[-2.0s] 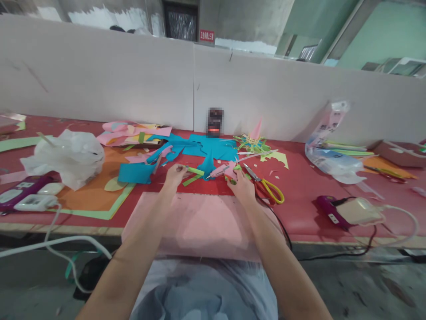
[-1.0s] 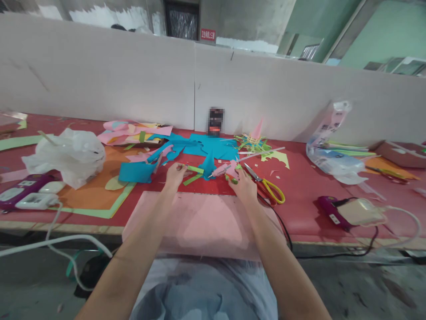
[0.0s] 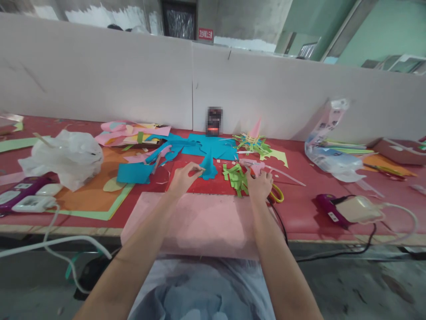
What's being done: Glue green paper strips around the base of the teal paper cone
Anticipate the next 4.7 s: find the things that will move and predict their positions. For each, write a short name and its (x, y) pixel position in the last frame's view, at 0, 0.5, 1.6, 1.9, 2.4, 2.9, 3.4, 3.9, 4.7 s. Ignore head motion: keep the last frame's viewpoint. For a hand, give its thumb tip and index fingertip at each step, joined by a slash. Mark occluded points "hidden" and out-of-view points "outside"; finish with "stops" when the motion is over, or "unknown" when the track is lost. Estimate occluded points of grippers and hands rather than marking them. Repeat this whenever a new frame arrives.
green paper strip: (198, 167) (205, 177) (205, 180) (206, 181) (205, 186) stops
left hand: (204, 172)/(200, 172) (204, 186)/(204, 186) (205, 188)/(204, 188) (206, 189)/(204, 189) (202, 182)/(203, 181) (203, 184)/(204, 176) (203, 185)/(205, 178) stops
right hand: (250, 170)/(259, 170) (243, 170)/(245, 169) (213, 183)/(208, 178) stops

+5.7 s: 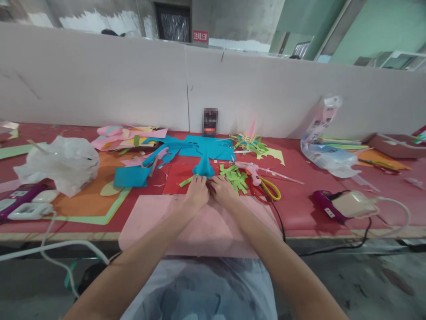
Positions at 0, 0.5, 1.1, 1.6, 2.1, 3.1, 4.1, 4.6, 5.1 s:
pink glue gun: (250, 170) (250, 170) (250, 170) (250, 170) (250, 170) (251, 169) (255, 161) (240, 163) (232, 171)
green paper strip: hidden hidden (202, 185) (197, 182) (193, 177) (188, 183) stops
green paper strip: hidden hidden hidden hidden hidden hidden (227, 168) (218, 169) (220, 175)
left hand: (206, 188)/(205, 186) (207, 185)/(204, 187) (203, 158)/(201, 157) (210, 148)/(206, 152) (214, 151)/(214, 152) (226, 173)/(224, 173) (217, 175)/(219, 176) stops
right hand: (211, 187)/(207, 183) (221, 176)/(215, 174) (246, 168)/(239, 166) (245, 168)/(240, 166) (247, 167)/(241, 166) (247, 173)/(256, 172) (249, 166)/(259, 166) (232, 168)/(236, 166) (223, 176)/(224, 173)

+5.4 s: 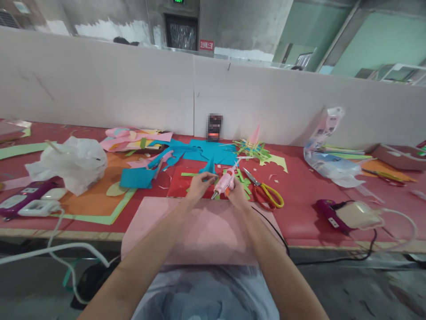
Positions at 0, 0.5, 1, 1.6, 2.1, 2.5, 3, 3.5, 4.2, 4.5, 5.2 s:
pink glue gun: (225, 182) (224, 183) (228, 179) (236, 176) (235, 177) (239, 174) (247, 168) (237, 169) (229, 171) (225, 174) (225, 175)
green paper strip: (217, 184) hidden hidden (223, 179) (222, 184) (224, 186) (202, 164) (198, 167) (201, 169) stops
left hand: (216, 178)/(217, 178) (215, 179)/(217, 173) (212, 174)/(210, 168) (218, 179)/(217, 175) (221, 188)/(221, 181) (222, 194)/(221, 187) (202, 171)/(202, 169) (195, 173)/(196, 172) (197, 175)/(198, 174) stops
right hand: (223, 187)/(223, 181) (222, 188)/(222, 179) (227, 184)/(226, 178) (228, 179)/(230, 173) (228, 181)/(230, 175) (234, 178)/(236, 173) (241, 175)/(248, 175) (238, 181)/(241, 174) (229, 182)/(236, 174) (230, 184)/(234, 175) (231, 185)/(233, 176)

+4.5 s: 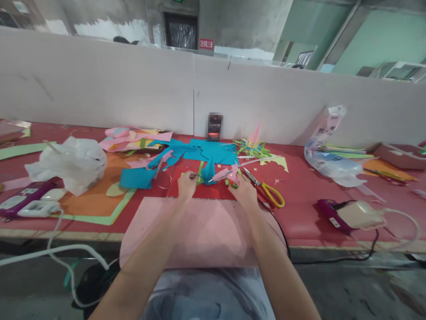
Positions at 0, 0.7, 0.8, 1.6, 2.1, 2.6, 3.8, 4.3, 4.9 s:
pink glue gun: (226, 174) (225, 175) (225, 175) (226, 175) (244, 165) (254, 174) stops
green paper strip: (200, 170) (200, 170) (200, 170) (200, 170) (201, 170) (208, 165) (212, 179) (214, 175) (213, 179)
left hand: (197, 177)/(198, 176) (197, 177)/(198, 177) (197, 177)/(199, 176) (197, 177)/(198, 176) (197, 176)/(199, 175) (204, 172)/(205, 171) (210, 172)/(208, 175) (218, 180)/(213, 185) (210, 173)/(210, 176)
right hand: (230, 184)/(234, 174) (231, 185)/(233, 175) (231, 185)/(233, 175) (232, 183)/(234, 173) (240, 176)/(251, 169) (251, 176)/(260, 175) (215, 190)/(215, 195) stops

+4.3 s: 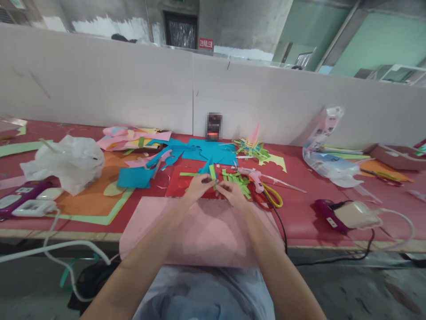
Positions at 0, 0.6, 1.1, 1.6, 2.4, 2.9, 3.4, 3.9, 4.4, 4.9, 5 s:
green paper strip: (213, 175) (211, 179) (209, 180) (213, 177) (206, 180) (205, 186) stops
left hand: (217, 180)/(212, 185) (209, 173)/(209, 176) (206, 172)/(205, 174) (215, 179)/(211, 182) (207, 174)/(205, 176) (203, 180)/(204, 181) (205, 182)/(205, 184) (205, 182)/(204, 184) (205, 182)/(204, 184) (202, 179)/(202, 179) (201, 179)/(202, 178)
right hand: (216, 186)/(217, 191) (214, 188)/(216, 193) (218, 187)/(213, 180) (219, 186)/(213, 185) (213, 192)/(207, 191) (207, 197)/(205, 199) (208, 198)/(206, 200) (208, 197)/(207, 199) stops

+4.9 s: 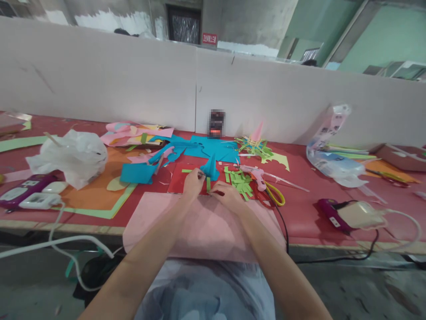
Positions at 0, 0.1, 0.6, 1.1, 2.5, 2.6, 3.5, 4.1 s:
right hand: (211, 193)/(210, 194) (211, 193)/(210, 194) (211, 193)/(209, 195) (211, 193)/(209, 195) (213, 188)/(207, 182) stops

